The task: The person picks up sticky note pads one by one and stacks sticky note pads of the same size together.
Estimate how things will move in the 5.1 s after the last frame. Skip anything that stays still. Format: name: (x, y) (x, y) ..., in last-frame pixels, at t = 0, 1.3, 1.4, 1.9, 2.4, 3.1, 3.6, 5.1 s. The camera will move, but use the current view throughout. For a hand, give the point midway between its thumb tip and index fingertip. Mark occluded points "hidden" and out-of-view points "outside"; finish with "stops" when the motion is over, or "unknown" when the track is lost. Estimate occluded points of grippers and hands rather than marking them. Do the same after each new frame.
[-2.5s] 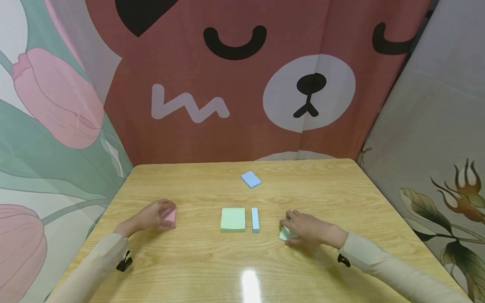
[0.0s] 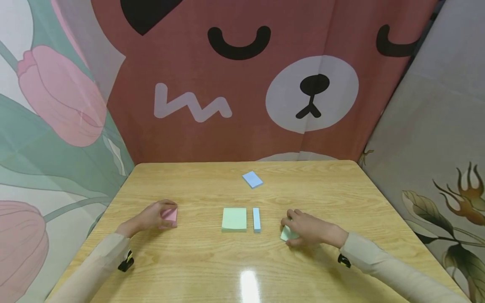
small green rectangular sticky note pad: (290, 231) (284, 224) (282, 224) (279, 223) (276, 222) stops
right hand: (286, 237) (279, 225) (279, 224) (276, 225) (274, 224) (271, 225) (271, 226) (274, 224)

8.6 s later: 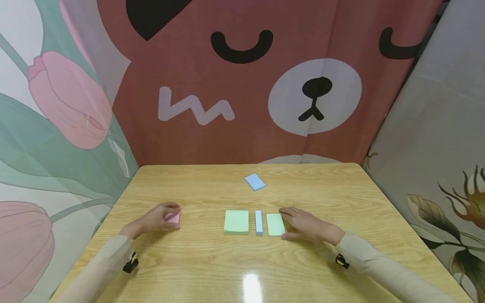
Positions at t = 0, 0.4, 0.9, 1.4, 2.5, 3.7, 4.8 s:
pink sticky note pad: (172, 219) (172, 220) (175, 217) (177, 216) (197, 206) (228, 200) (258, 203)
left hand: (182, 217) (181, 219) (183, 217) (186, 212) (205, 205) (238, 199) (268, 201)

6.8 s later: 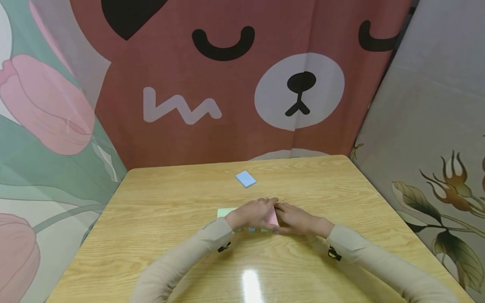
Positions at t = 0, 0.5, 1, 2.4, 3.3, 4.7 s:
left hand: (281, 214) (281, 216) (280, 218) (269, 218) (263, 221) (263, 223)
right hand: (273, 220) (273, 219) (273, 220) (274, 220) (275, 220) (282, 215)

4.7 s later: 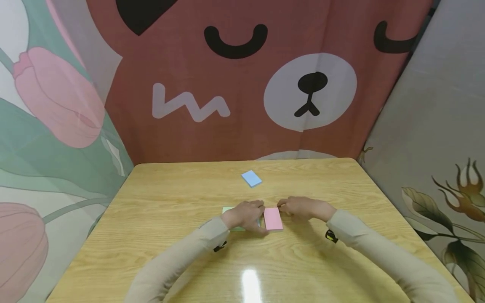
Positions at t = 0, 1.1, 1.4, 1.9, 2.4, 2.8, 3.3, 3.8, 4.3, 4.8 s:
right hand: (287, 216) (270, 194) (266, 192) (260, 191) (255, 188) (254, 183) (252, 180) (251, 179) (252, 181) (253, 183)

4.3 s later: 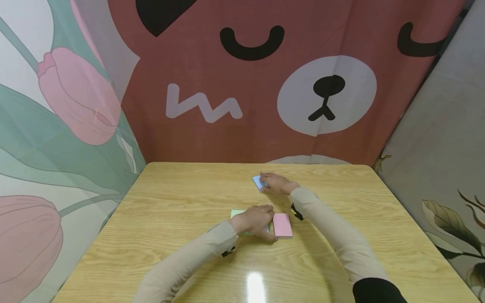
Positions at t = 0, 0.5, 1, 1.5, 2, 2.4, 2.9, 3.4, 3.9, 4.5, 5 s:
wide blue sticky note pad: (261, 183) (263, 183) (263, 184) (264, 184) (265, 185) (265, 186) (266, 185) (269, 186) (273, 187) (275, 188) (277, 190)
right hand: (262, 185) (263, 187) (264, 188) (266, 190) (265, 190) (262, 187) (267, 189) (270, 190) (273, 190) stops

